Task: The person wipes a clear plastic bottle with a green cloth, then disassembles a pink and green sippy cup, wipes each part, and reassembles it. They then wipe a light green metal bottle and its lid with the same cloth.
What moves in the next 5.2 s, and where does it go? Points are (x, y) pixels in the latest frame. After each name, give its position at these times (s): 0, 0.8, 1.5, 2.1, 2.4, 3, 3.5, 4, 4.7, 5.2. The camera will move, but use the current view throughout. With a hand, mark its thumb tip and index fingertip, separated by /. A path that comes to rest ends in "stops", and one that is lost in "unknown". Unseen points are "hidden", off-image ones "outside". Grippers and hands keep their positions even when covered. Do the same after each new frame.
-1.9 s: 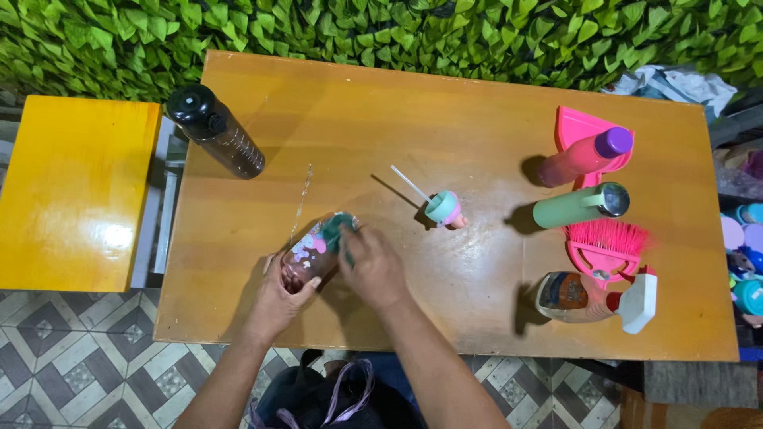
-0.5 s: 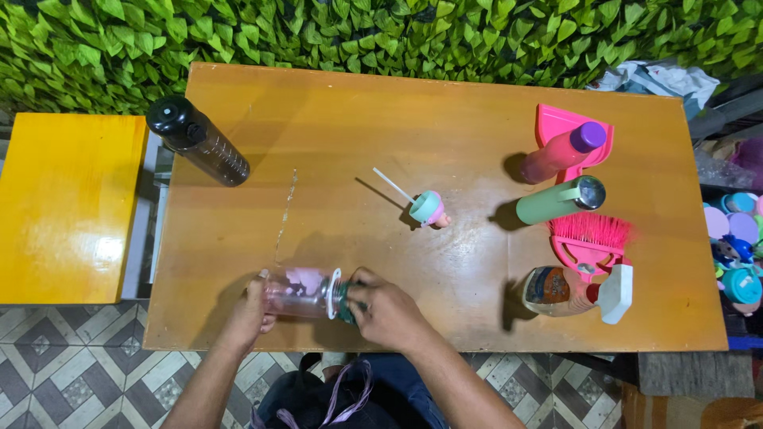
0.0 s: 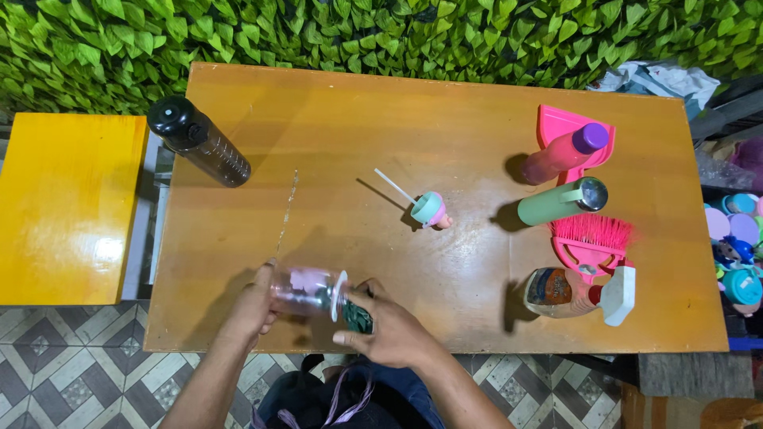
clear pink plastic bottle: (306, 292) (300, 297) (314, 296) (308, 287) (306, 293) (306, 286) (308, 285) (296, 306) (315, 291) (290, 259)
green checked cloth: (353, 313) (349, 292) (356, 316) (341, 326) (343, 327) (359, 335) (366, 328) (351, 334) (368, 315) (442, 272)
left hand: (268, 265)/(286, 296) (266, 267)/(287, 275) (279, 265)/(293, 276) (272, 252)/(286, 265) (280, 251)/(300, 282) (271, 248)/(297, 268) (277, 255)/(292, 275) (288, 271)/(314, 289) (294, 264)/(316, 274) (267, 254)/(269, 261)
right hand: (344, 335)/(341, 295) (349, 298)/(351, 278) (350, 301)/(343, 290) (347, 302)/(330, 300) (342, 315)/(329, 294) (353, 292)/(342, 304) (358, 288)/(340, 291) (336, 307)/(335, 311) (358, 286)/(348, 286) (448, 264)/(434, 256)

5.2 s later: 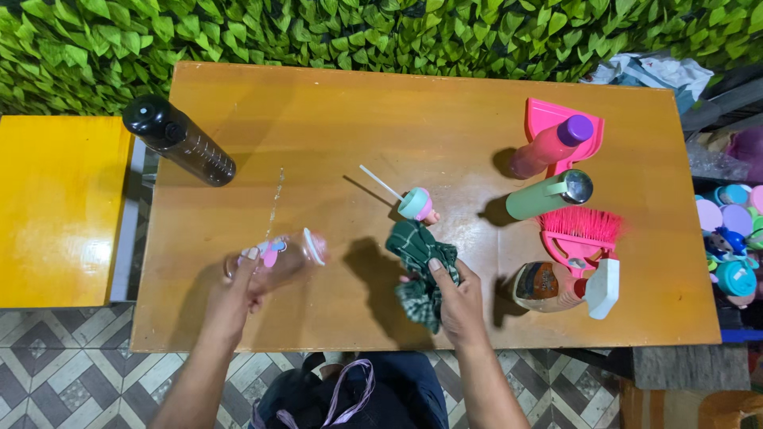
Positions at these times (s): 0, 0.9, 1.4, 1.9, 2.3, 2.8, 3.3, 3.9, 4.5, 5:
clear pink plastic bottle: (278, 259) (288, 210) (279, 204) stops
green checked cloth: (422, 269) (447, 269) (467, 252) stops
pink and green lid with straw: (416, 204) (416, 204) (413, 204) (403, 214) (396, 243) (396, 249) (390, 244) (375, 257) (370, 242) (375, 242)
small peach figurine topper: (432, 217) (432, 217) hidden hidden hidden (412, 241) (406, 235) (393, 243) (389, 235) (393, 230)
left hand: (253, 253)/(257, 260) (308, 228)/(271, 179) (303, 225)/(249, 172) (293, 228)/(227, 176) (373, 280)/(362, 260) (378, 283)/(374, 274) (378, 285)/(370, 290) (385, 283)/(353, 247) (378, 259)/(354, 240) (372, 259)/(357, 227)
right hand: (433, 261)/(420, 253) (427, 286)/(451, 258) (406, 230)/(435, 193) (406, 240)/(415, 203) (407, 274)/(400, 227) (402, 248)/(394, 233) (384, 249)/(386, 225) (382, 249)/(375, 240) (381, 244)/(383, 227) (387, 236)/(384, 222)

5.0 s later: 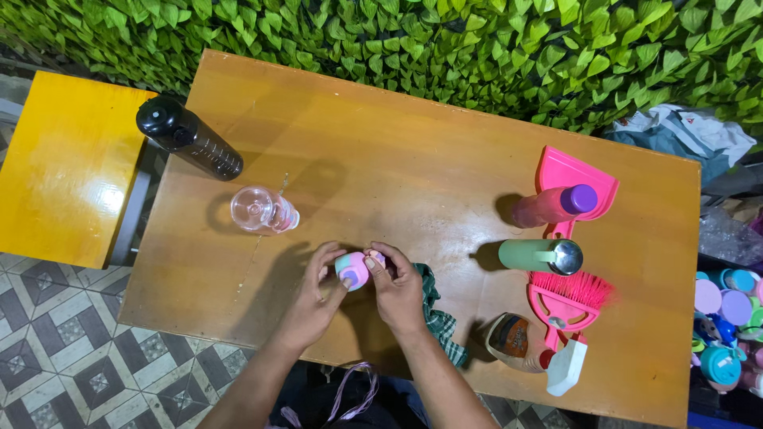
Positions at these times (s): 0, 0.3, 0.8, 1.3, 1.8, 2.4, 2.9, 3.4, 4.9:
pink and green lid with straw: (351, 271) (348, 273) (349, 276) (347, 274) (337, 285) (335, 288) (332, 285) (343, 278) (322, 293)
small peach figurine topper: (374, 257) (371, 260) (370, 261) (373, 259) (366, 271) (364, 275) (359, 271) hidden hidden
left hand: (348, 282)/(340, 247) (349, 286)/(347, 253) (354, 293)/(342, 263) (347, 300)/(328, 257) (348, 306)/(330, 269) (334, 297)/(340, 268) (330, 293)/(336, 265) (311, 289)/(323, 264) (333, 297)/(323, 274)
right hand: (368, 260)/(369, 245) (364, 263)/(366, 248) (363, 263)/(366, 249) (366, 261)/(366, 248) (356, 266)/(356, 276) (350, 270)/(351, 281) (348, 265)/(351, 274) (382, 255)/(363, 267) (334, 261)/(329, 269)

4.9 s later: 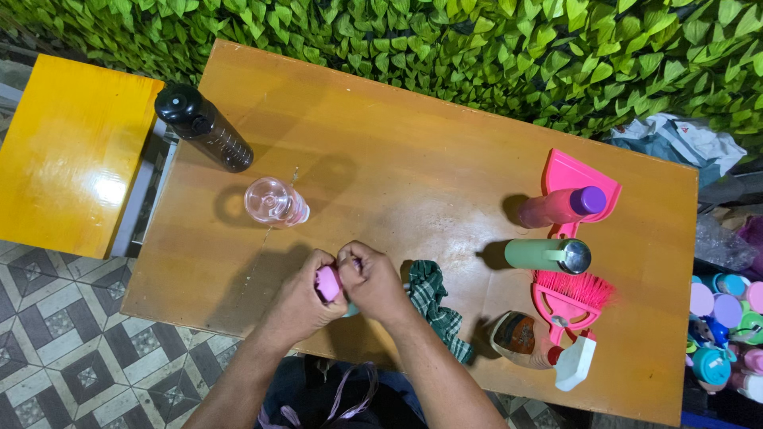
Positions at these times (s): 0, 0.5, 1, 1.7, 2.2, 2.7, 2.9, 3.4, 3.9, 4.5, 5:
green checked cloth: (434, 309) (434, 309) (434, 309) (418, 289) (381, 301) (363, 291) (367, 292) (424, 279) (368, 288) (378, 289) (388, 290)
pink and green lid with straw: (330, 287) (320, 280) (316, 280) (344, 286) (342, 296) (333, 292) (338, 298) (320, 286) (332, 286) (335, 293) (314, 288)
small peach figurine topper: hidden (399, 239) (405, 251) stops
left hand: (341, 292)/(331, 269) (313, 290)/(309, 267) (309, 301)/(302, 273) (356, 312)/(329, 269) (337, 298)/(346, 298) (316, 274)/(338, 272) (327, 277)/(349, 278) (323, 281)/(324, 262) (346, 302)/(333, 273) (347, 306)/(335, 278) (319, 288)/(315, 276)
right hand: (344, 256)/(338, 263) (386, 238)/(402, 233) (402, 259)/(423, 246) (405, 306)/(421, 272) (375, 312)/(369, 279) (371, 316)/(338, 282) (369, 312)/(341, 293) (441, 250)/(416, 249) (351, 278)/(351, 265) (386, 252)/(381, 253) (409, 266)/(400, 255)

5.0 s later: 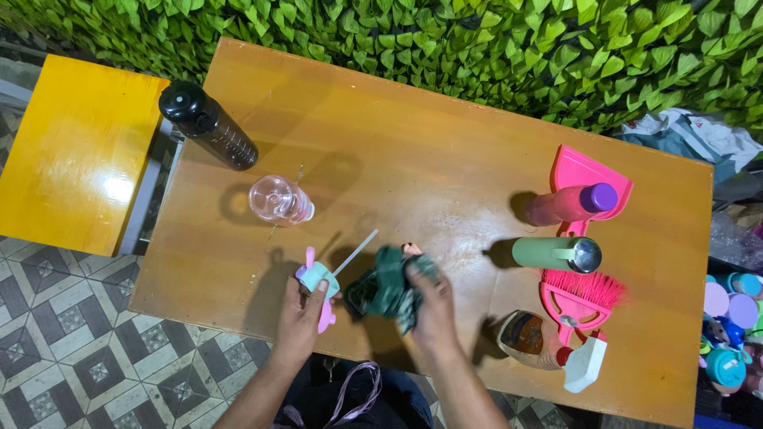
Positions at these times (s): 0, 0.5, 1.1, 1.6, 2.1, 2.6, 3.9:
green checked cloth: (391, 288) (382, 283) (367, 282) (377, 287) (370, 284) (393, 292) (347, 305)
pink and green lid with straw: (318, 286) (340, 299) (335, 295) (334, 258) (340, 274) (317, 257) (332, 299)
left hand: (324, 285)/(320, 274) (356, 316)/(334, 277) (351, 318)/(333, 260) (312, 259)/(347, 247) (315, 259)/(338, 277) (294, 256)/(326, 262) (321, 280)/(341, 301)
right hand: (413, 264)/(404, 253) (396, 261)/(385, 258) (356, 294)/(362, 264) (360, 274)/(360, 264) (353, 277)/(353, 270) (391, 282)/(405, 258) (367, 316)/(349, 278)

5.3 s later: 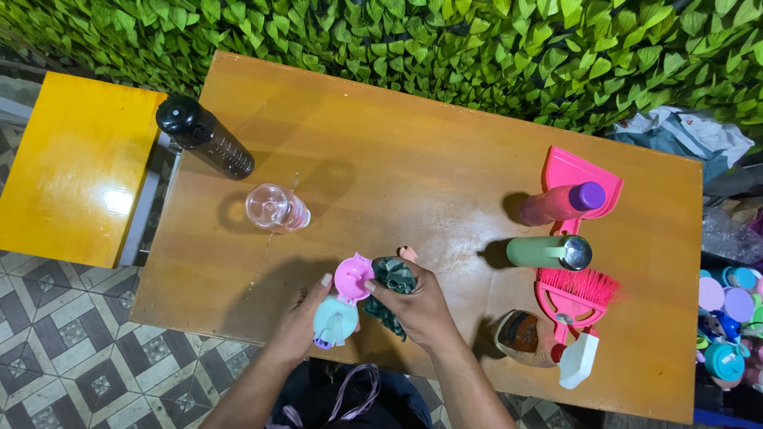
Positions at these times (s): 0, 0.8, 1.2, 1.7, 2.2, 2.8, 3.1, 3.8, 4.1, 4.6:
green checked cloth: (389, 287) (406, 274) (405, 276) (396, 302) (394, 303) (397, 293) (386, 308) (362, 322) (355, 327) (360, 329)
pink and green lid with straw: (342, 303) (364, 275) (364, 282) (352, 292) (352, 291) (339, 282) (329, 274) (341, 287) (338, 288) (345, 297)
left hand: (325, 277)/(352, 299) (364, 311)/(342, 270) (356, 306)/(350, 275) (343, 299)/(350, 272) (338, 290)/(349, 268) (331, 285)/(333, 257) (314, 280)/(320, 253) (336, 296)/(333, 261) (333, 296)/(335, 264) (330, 295)/(347, 278)
right hand: (367, 283)/(370, 276) (385, 263)/(393, 257) (384, 266)/(392, 254) (374, 314)/(365, 287) (376, 318)/(366, 290) (378, 287)/(385, 283) (366, 312)/(371, 314) (329, 319)/(335, 308) (327, 318)/(335, 307) (366, 298)/(359, 301)

